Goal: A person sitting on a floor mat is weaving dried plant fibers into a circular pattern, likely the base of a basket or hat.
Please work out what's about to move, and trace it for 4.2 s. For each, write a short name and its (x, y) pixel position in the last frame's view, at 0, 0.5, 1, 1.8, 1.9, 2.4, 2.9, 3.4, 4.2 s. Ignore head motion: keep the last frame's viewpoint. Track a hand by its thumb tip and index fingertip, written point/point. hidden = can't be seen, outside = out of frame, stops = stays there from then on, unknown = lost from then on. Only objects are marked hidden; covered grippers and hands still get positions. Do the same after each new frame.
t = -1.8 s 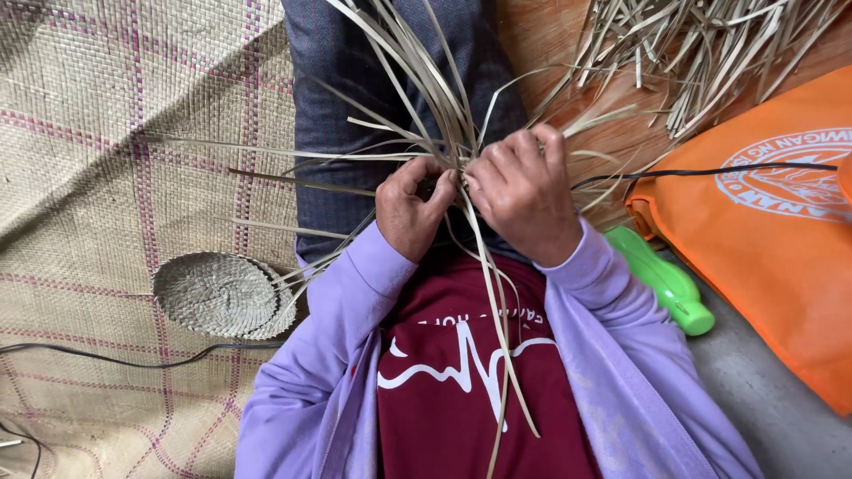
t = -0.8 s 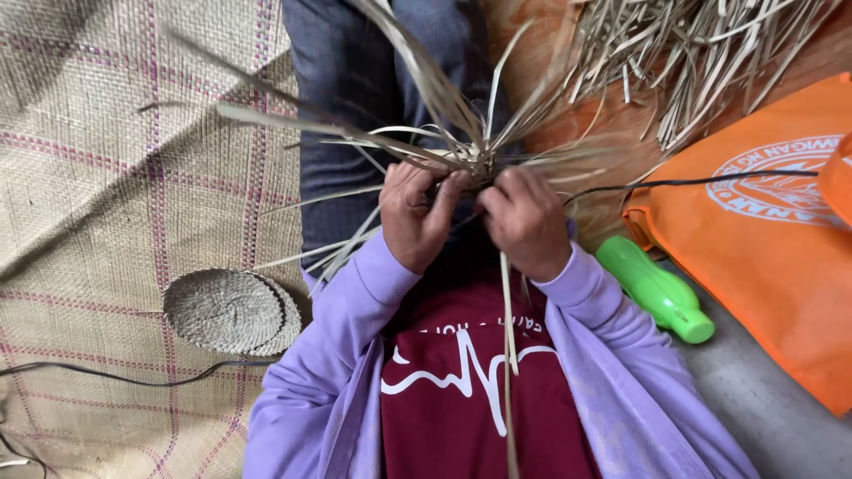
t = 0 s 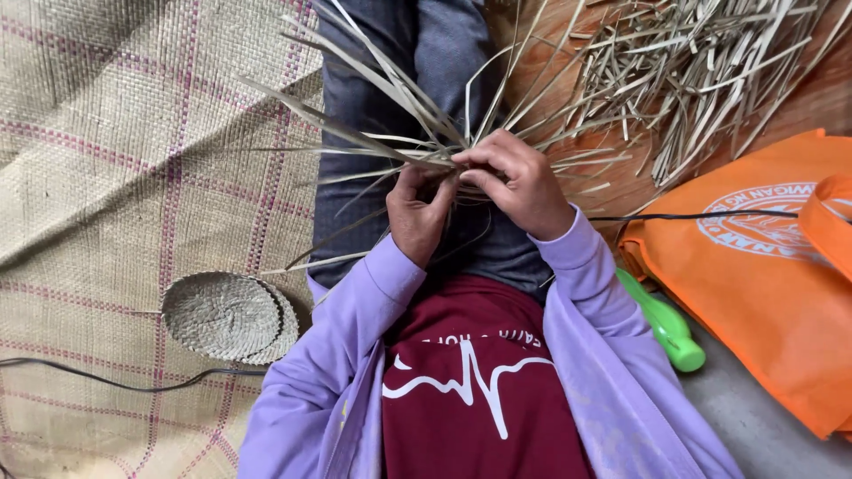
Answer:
woven fiber base with radiating strands: (461, 165) (459, 170) (461, 174) (462, 173) (462, 172) (474, 182) (453, 181) (455, 190) (447, 197)
left hand: (462, 177)/(452, 170) (462, 184)/(461, 175) (458, 189)/(448, 175) (450, 182)/(444, 185) (450, 184)/(443, 183) (463, 188)/(454, 195) (434, 171)/(444, 192) (394, 230)/(400, 218) (412, 279)/(419, 253)
right hand: (460, 174)/(459, 160) (458, 184)/(449, 159) (468, 184)/(475, 179) (562, 157)/(577, 146) (616, 154)/(671, 132) (474, 192)/(477, 178) (460, 198)/(466, 186) (464, 201)/(465, 187) (563, 126)/(565, 110)

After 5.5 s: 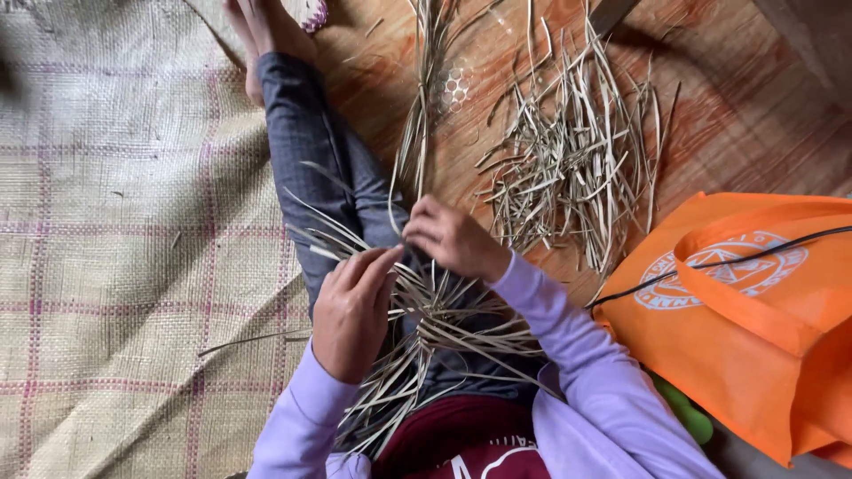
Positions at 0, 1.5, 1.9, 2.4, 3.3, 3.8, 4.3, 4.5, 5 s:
long dried fiber strip: (397, 220) (79, 316) (331, 248) (390, 291) (277, 350) (367, 291) (385, 318) (440, 303) (348, 293)
left hand: (391, 272)/(401, 248) outside (381, 359)/(384, 361) (370, 337)/(374, 337) (135, 389)/(150, 370) (371, 344)/(363, 355) (421, 379)/(437, 403) (430, 347)/(443, 327) (238, 318)/(253, 325)
right hand: (407, 237)/(409, 235) (439, 191)/(435, 180) (386, 347)/(349, 321) (384, 321)/(351, 326) (487, 171)/(468, 163) (487, 313)/(481, 311) (462, 336)/(430, 348) (457, 345)/(430, 350) (510, 181)/(502, 176)

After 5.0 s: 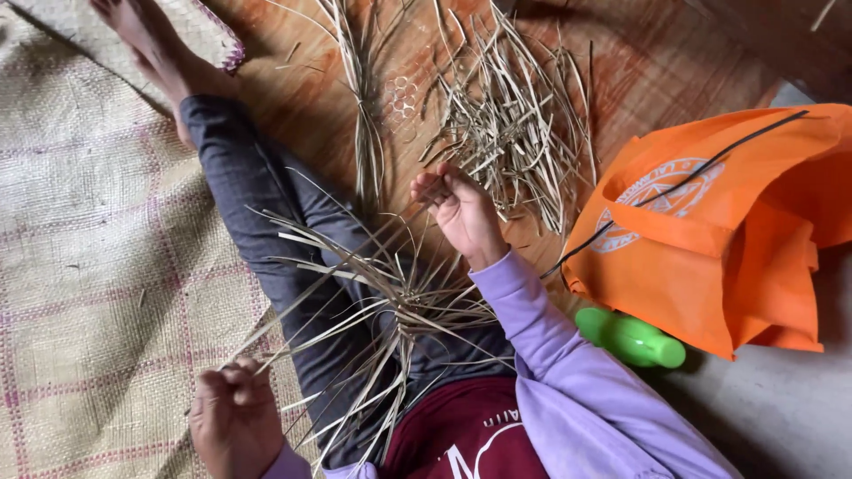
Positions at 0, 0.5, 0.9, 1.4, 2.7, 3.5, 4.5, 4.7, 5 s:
long dried fiber strip: (313, 326) (297, 336) (310, 329) (328, 314) (264, 367) (332, 351) (317, 398) (341, 372) (335, 370)
left hand: (210, 379)/(226, 382) (210, 386)/(216, 389) (225, 387)/(227, 404) (279, 353)/(274, 341) (147, 437)/(145, 461) (327, 355)/(329, 355) (305, 415)/(300, 420) (351, 386)/(340, 388) (334, 376)/(333, 366)
right hand: (449, 172)/(439, 170) (453, 168)/(441, 165) (474, 156)/(465, 158) (484, 143)/(520, 116) (416, 298)/(408, 292) (352, 347)/(351, 349) (479, 145)/(469, 122) (397, 351)/(375, 341) (370, 359)/(359, 354)

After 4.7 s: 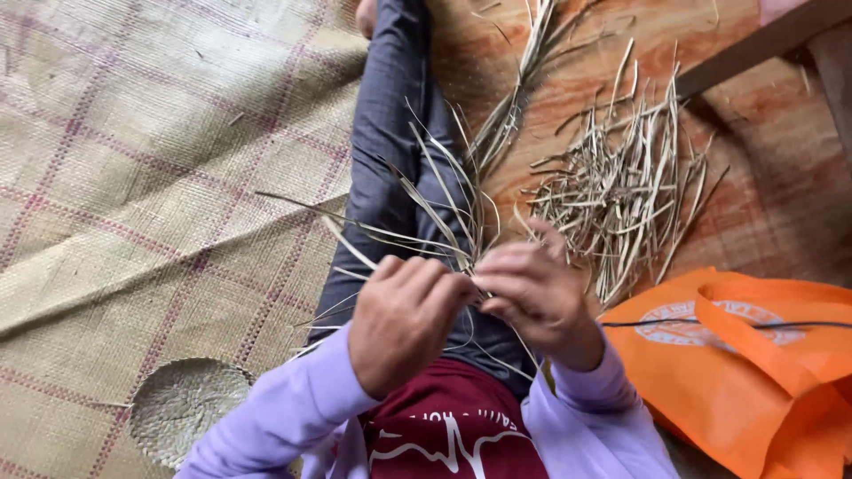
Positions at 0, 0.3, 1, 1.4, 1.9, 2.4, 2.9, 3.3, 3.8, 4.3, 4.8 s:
woven fiber base with radiating strands: (477, 275) (477, 275) (477, 275) (477, 275) (477, 275) (477, 275) (454, 276) (446, 274) (434, 290) stops
long dried fiber strip: (446, 277) (438, 271) (399, 281) (45, 310) (227, 208) stops
left hand: (471, 292)/(461, 287) (462, 275)/(462, 266) (439, 306)/(434, 301) (263, 233)/(250, 225) (361, 309)/(362, 288) (401, 305)/(402, 310) (441, 286)/(448, 267) (442, 275)/(435, 274) (414, 294)/(414, 297) (424, 290)/(423, 291) (431, 295)/(430, 295)
right hand: (497, 292)/(497, 272) (474, 283)/(465, 273) (450, 290)/(452, 304) (535, 282)/(518, 264) (495, 303)/(497, 293) (494, 256)/(495, 259) (458, 269)/(461, 267) (452, 270)/(456, 269) (583, 213)/(587, 219) (443, 295)/(434, 284) (427, 285)/(435, 283)

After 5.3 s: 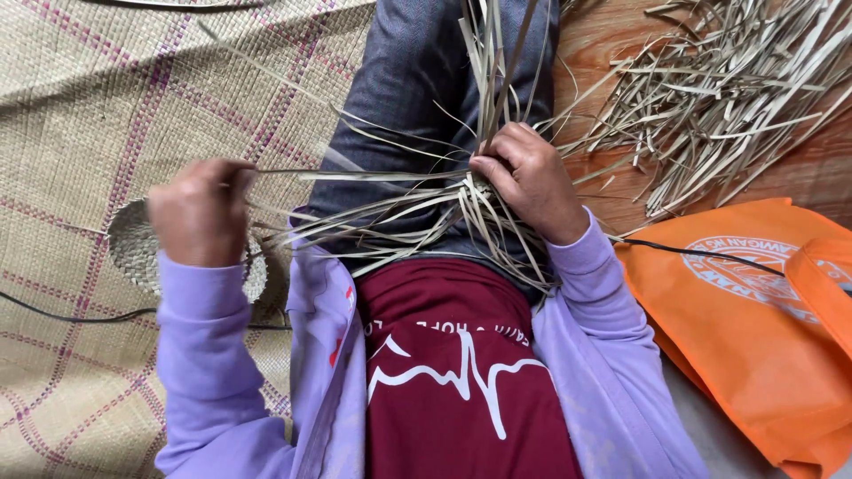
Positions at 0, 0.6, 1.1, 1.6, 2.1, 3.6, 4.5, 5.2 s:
woven fiber base with radiating strands: (479, 178) (475, 164) (479, 163) (478, 172) (480, 175) (506, 160) (507, 165) (502, 172)
left hand: (244, 167)/(244, 169) (467, 171)/(462, 165) (459, 171)/(456, 174) (465, 171)/(465, 168) (469, 175)/(470, 170) (495, 174)/(490, 175) (479, 179)/(471, 171) (480, 181)/(470, 181)
right hand: (473, 161)/(485, 164) (472, 157)/(480, 160) (471, 177)/(469, 169) (483, 174)/(477, 169) (481, 164)/(496, 161) (503, 165)/(513, 161) (478, 190)/(491, 166) (485, 192)/(507, 176)

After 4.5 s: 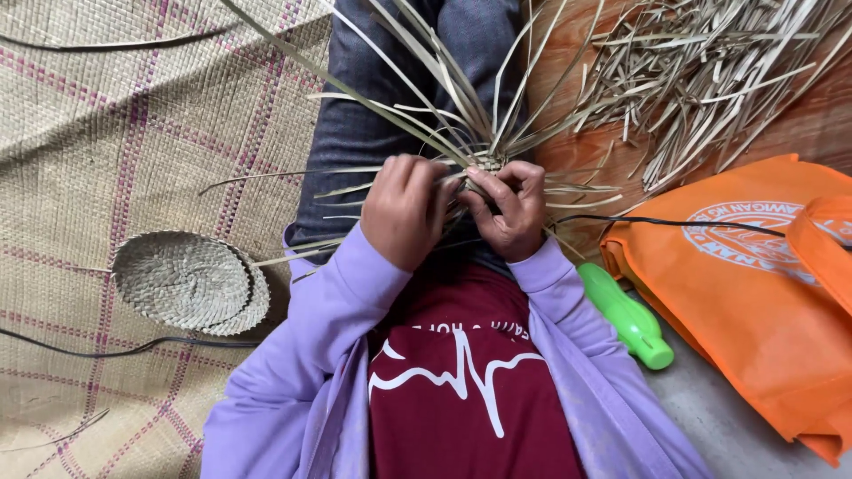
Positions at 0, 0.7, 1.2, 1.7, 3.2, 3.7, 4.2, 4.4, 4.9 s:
woven fiber base with radiating strands: (482, 166) (479, 173) (483, 161) (486, 159) (495, 175) stops
left hand: (455, 184)/(447, 176) (460, 183)/(451, 185) (468, 175)/(466, 183) (477, 181)/(472, 185) (477, 187)/(475, 188) (478, 187)/(479, 188) (486, 187)/(479, 186) (486, 187)/(485, 182) (479, 188)/(481, 183)
right hand: (461, 192)/(470, 166) (468, 193)/(489, 175) (463, 184)/(459, 166) (473, 181)/(470, 175) (494, 200)/(502, 198) (489, 202)/(489, 205) (504, 186)/(497, 181) (492, 172)/(497, 169) (493, 202)/(497, 198)

